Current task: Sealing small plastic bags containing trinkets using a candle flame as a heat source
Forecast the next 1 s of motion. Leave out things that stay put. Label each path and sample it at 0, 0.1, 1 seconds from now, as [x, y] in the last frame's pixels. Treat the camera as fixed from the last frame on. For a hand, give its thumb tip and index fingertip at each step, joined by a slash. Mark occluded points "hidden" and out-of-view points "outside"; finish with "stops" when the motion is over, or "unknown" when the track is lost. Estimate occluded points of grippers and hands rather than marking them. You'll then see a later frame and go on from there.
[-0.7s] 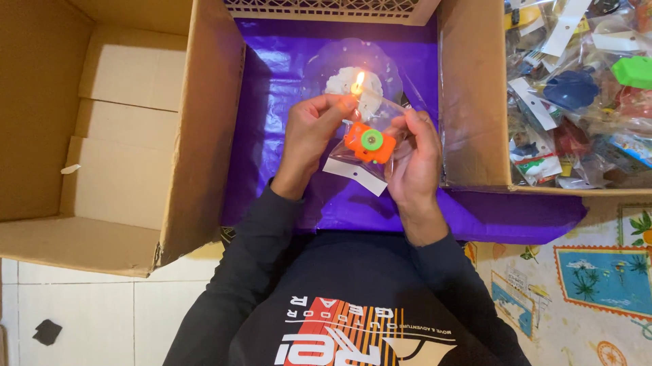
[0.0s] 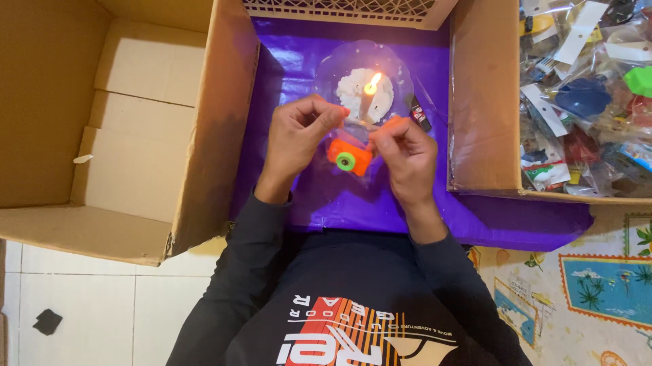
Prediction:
clear plastic bag with orange toy camera: [349, 156] [353, 151] [347, 171]
left hand: [346, 109]/[345, 116] [350, 115]/[348, 124] [342, 147]/[344, 151]
right hand: [378, 132]/[380, 138] [374, 142]/[379, 133] [353, 173]/[353, 162]

